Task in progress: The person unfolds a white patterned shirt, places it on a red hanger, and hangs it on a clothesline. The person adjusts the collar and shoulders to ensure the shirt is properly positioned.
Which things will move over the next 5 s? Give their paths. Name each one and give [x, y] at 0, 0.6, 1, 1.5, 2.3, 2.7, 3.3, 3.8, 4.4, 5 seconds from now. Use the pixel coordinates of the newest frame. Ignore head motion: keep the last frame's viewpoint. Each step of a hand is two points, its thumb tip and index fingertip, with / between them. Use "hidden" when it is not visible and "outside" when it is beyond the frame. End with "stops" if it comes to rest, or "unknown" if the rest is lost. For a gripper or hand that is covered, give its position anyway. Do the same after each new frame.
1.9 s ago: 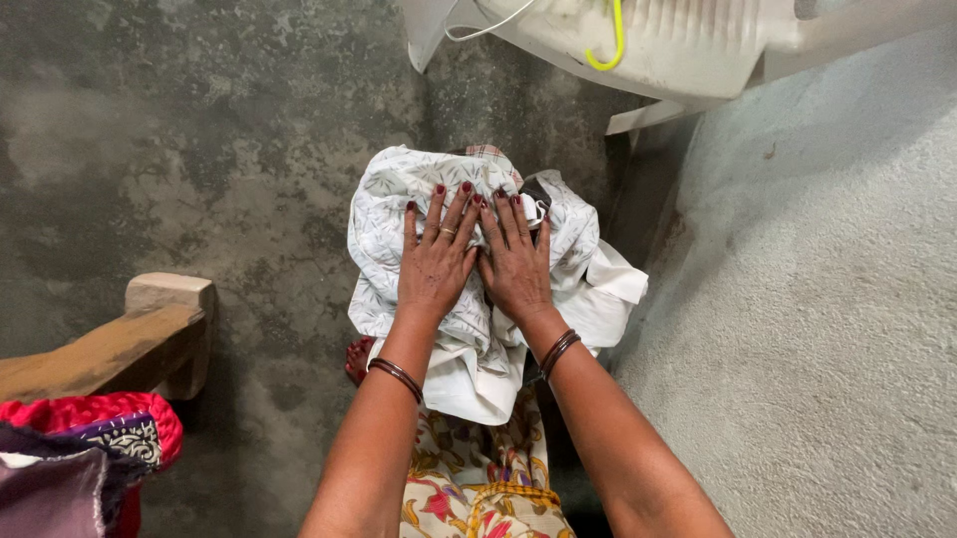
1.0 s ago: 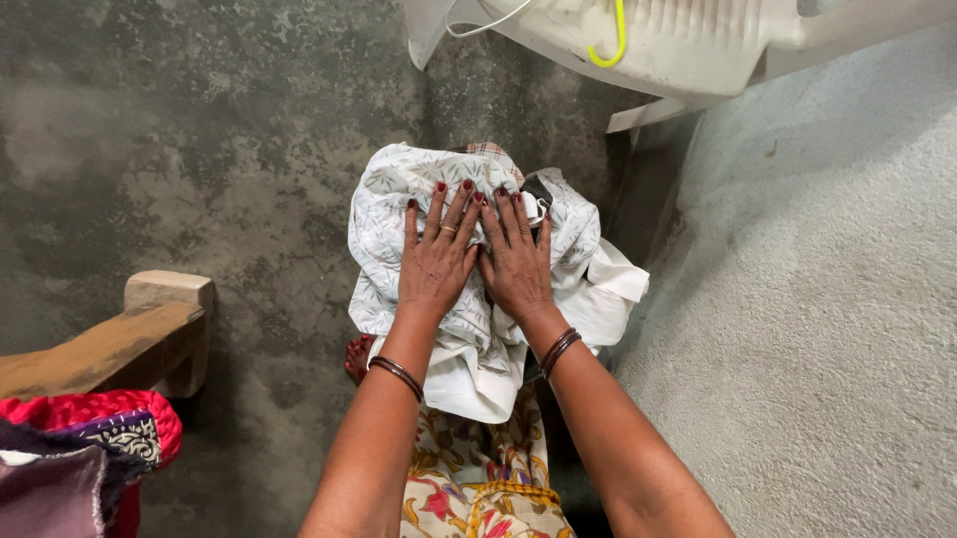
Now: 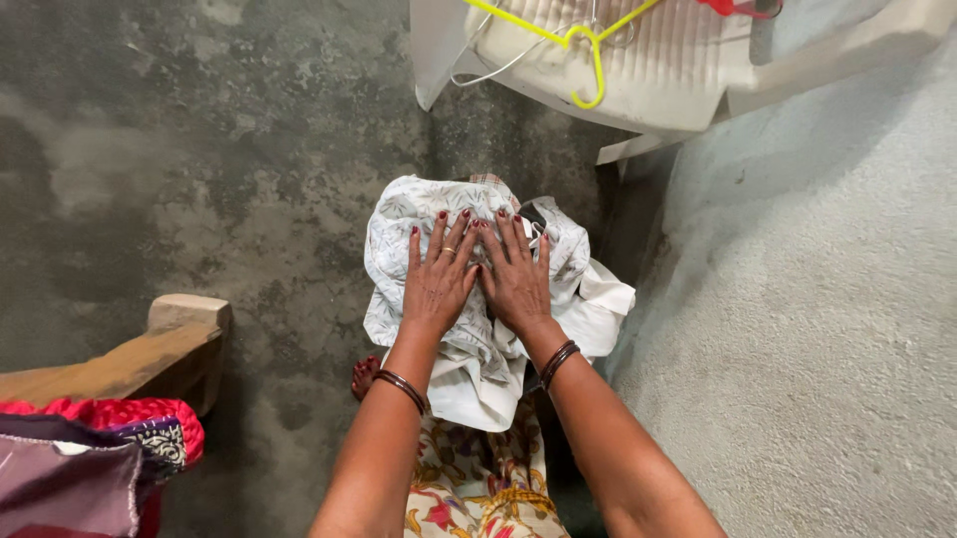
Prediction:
white patterned shirt: [453, 273] [462, 281] [465, 280] [451, 287] [380, 329] [384, 346] [393, 345] [402, 356] [403, 350] [351, 365]
left hand: [477, 268]/[474, 226] [465, 252]/[465, 208] [457, 238]/[456, 216] [436, 272]/[443, 269] [418, 395]/[429, 385] [423, 415]/[437, 399] [424, 418]/[440, 406] [433, 427]/[445, 415] [341, 353]/[330, 334] [323, 371]/[309, 355]
right hand: [482, 268]/[486, 225] [478, 262]/[481, 222] [479, 257]/[481, 221] [467, 281]/[468, 238] [437, 386]/[435, 336] [443, 406]/[438, 360] [443, 413]/[440, 367] [448, 423]/[445, 381] [461, 445]/[447, 398] [441, 468]/[426, 410]

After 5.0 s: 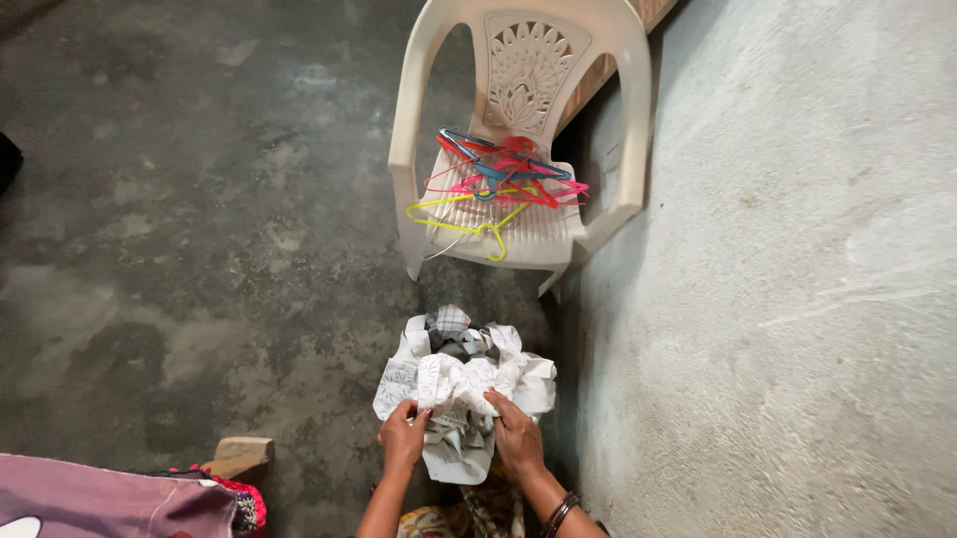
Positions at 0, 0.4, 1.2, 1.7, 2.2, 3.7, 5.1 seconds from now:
white patterned shirt: [447, 387] [439, 391] [444, 413] [461, 434] [484, 459] [500, 434] [535, 496]
left hand: [430, 411]/[419, 407] [421, 416]/[412, 414] [437, 428]/[430, 431] [454, 435]/[447, 435] [487, 446]/[486, 449] [505, 347]/[499, 354] [439, 313]/[446, 314]
right hand: [502, 418]/[486, 392] [494, 421]/[481, 394] [513, 419]/[498, 388] [533, 425]/[518, 391] [549, 422]/[542, 388] [510, 454]/[529, 440] [685, 346]/[687, 309]

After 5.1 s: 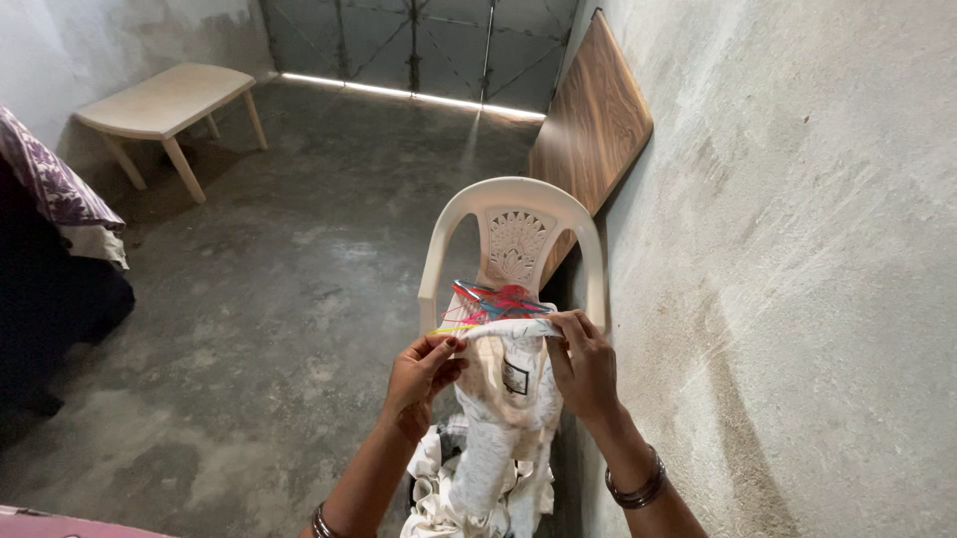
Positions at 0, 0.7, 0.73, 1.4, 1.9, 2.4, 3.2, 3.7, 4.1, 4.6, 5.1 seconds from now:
white patterned shirt: [498, 426] [498, 436] [499, 436] [493, 442] [478, 426] [485, 432] [470, 421] [442, 409] [446, 387] [444, 396] [432, 423]
left hand: [449, 341]/[453, 343] [465, 378]/[475, 332] [467, 379]/[476, 333] [454, 368]/[459, 357] [475, 359]/[476, 335] [510, 344]/[509, 324] [439, 354]/[439, 340] [406, 343]/[409, 328] [416, 329]/[421, 309] [416, 347]/[421, 329] [411, 387]/[414, 376]
right hand: [552, 332]/[550, 316] [548, 326]/[543, 315] [547, 326]/[543, 314] [554, 337]/[556, 326] [585, 327]/[584, 320] [572, 362]/[555, 348] [529, 391]/[532, 364] [524, 362]/[519, 358] [543, 337]/[542, 327] [520, 359]/[513, 344] [488, 395]/[480, 380]

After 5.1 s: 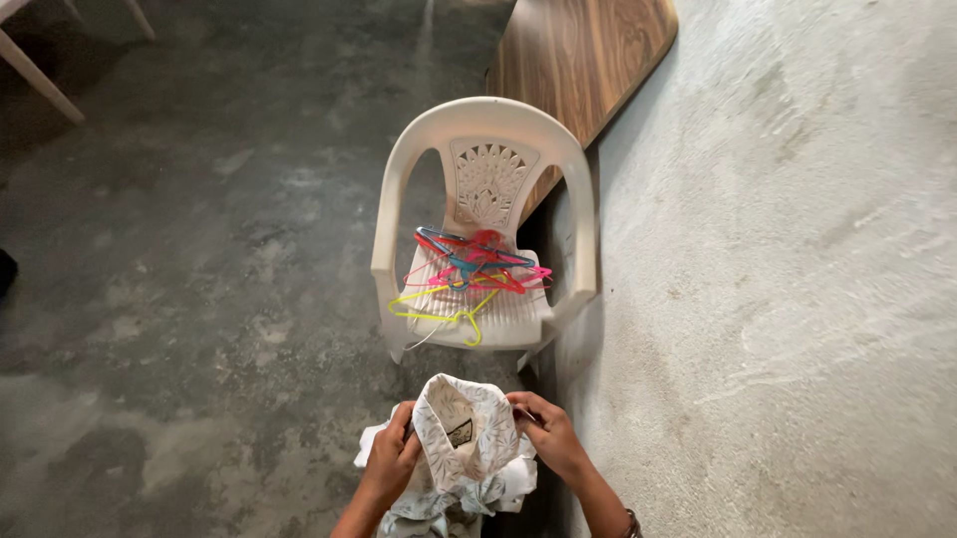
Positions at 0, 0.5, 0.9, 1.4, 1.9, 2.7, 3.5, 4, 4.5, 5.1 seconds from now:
white patterned shirt: [453, 466] [459, 442] [470, 433] [469, 417] [472, 403] [459, 378] [458, 383] [468, 391] [479, 414] [500, 443]
thin red wire hanger: [462, 266] [462, 266] [462, 266] [462, 266] [462, 266] [462, 266] [445, 239] [465, 244] [511, 234] [611, 323]
left hand: [423, 426]/[424, 410] [437, 413]/[440, 403] [453, 403]/[455, 396] [459, 395]/[459, 383] [457, 400]/[458, 390] [456, 384]/[454, 370] [461, 390]/[459, 376] [469, 402]/[466, 387] [469, 433]/[470, 415] [471, 427]/[475, 407]
right hand: [515, 419]/[504, 400] [510, 394]/[502, 388] [515, 380]/[506, 379] [506, 364]/[498, 368] [496, 316]/[488, 319] [473, 282]/[476, 275] [472, 272]/[470, 265] [493, 282]/[489, 272] [540, 284]/[535, 282] [609, 319]/[597, 319]

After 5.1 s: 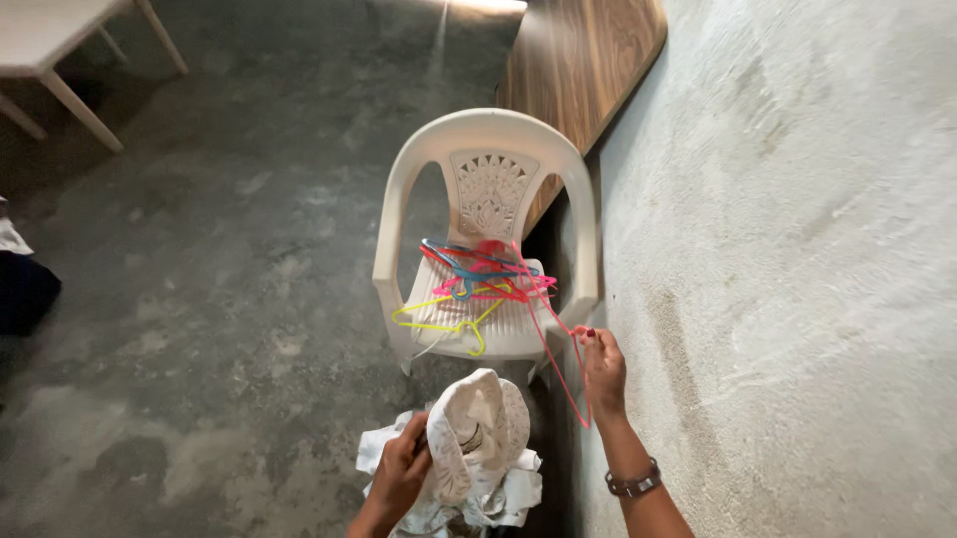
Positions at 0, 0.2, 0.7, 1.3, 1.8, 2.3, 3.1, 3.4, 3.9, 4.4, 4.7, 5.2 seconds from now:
white patterned shirt: [464, 460] [463, 475] [463, 519] [413, 517] [401, 514] [374, 531] outside outside outside outside [396, 537] outside
thin red wire hanger: [552, 329] [563, 391] outside hidden outside hidden hidden hidden hidden hidden hidden hidden
left hand: [434, 441]/[440, 420] [441, 415]/[454, 394] [408, 377]/[429, 355] [362, 348]/[385, 329] [336, 369]/[360, 343] [352, 392]/[372, 365] [375, 422]/[387, 365] [387, 435]/[404, 372] [456, 463]/[482, 406] [454, 461]/[463, 371] [406, 429]/[389, 341] [397, 433]/[391, 345]
right hand: [590, 334]/[579, 335] [608, 347]/[591, 352] [631, 392]/[640, 386] [492, 484]/[488, 430] [517, 482]/[514, 458] [708, 494]/[712, 456] [603, 492]/[603, 450] [559, 473]/[557, 435] [504, 448]/[504, 430] [462, 455]/[468, 439] [480, 478]/[481, 429] [466, 461]/[459, 442]

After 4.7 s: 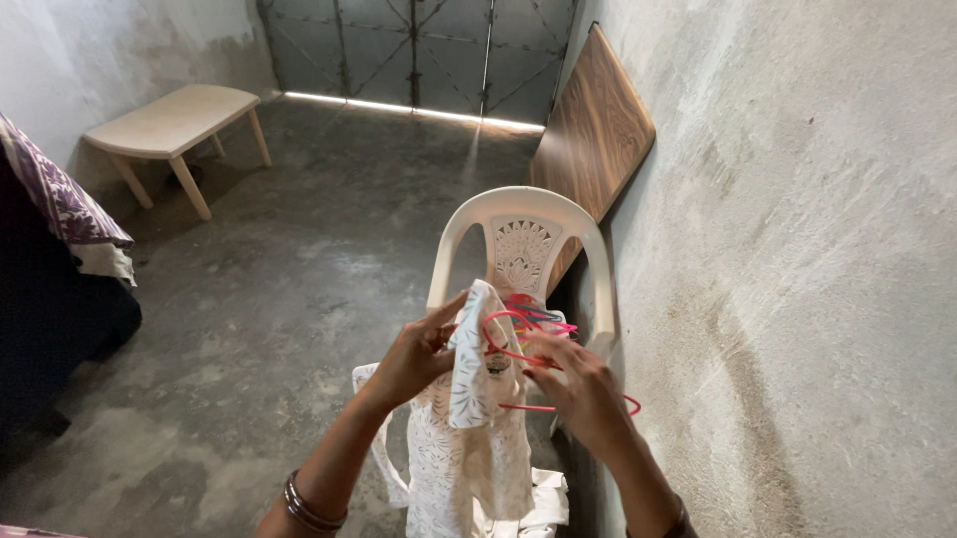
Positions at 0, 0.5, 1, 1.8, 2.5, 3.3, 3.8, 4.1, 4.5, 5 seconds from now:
white patterned shirt: [464, 426] [444, 425] [436, 423] [452, 430] [440, 430] [446, 403] [449, 405] [458, 412] [489, 430] [489, 416]
thin red wire hanger: [508, 381] [491, 376] [469, 379] [432, 370] [408, 355] [449, 349] [449, 351] [471, 357] [495, 353] [516, 334]
left hand: [473, 349]/[465, 288] [467, 352]/[468, 288] [433, 349]/[439, 294] [392, 366]/[385, 321] [366, 362]/[356, 328] [423, 359]/[414, 326] [419, 359]/[411, 322] [444, 356]/[440, 316] [420, 352]/[417, 339] [417, 348]/[417, 338]
right hand: [529, 369]/[530, 338] [518, 364]/[513, 352] [545, 365]/[537, 354] [526, 368]/[520, 364] [522, 374]/[520, 351] [444, 441]/[462, 408] [546, 353]/[550, 338] [540, 359]/[536, 346] [578, 348]/[569, 333] [612, 335]/[601, 323]

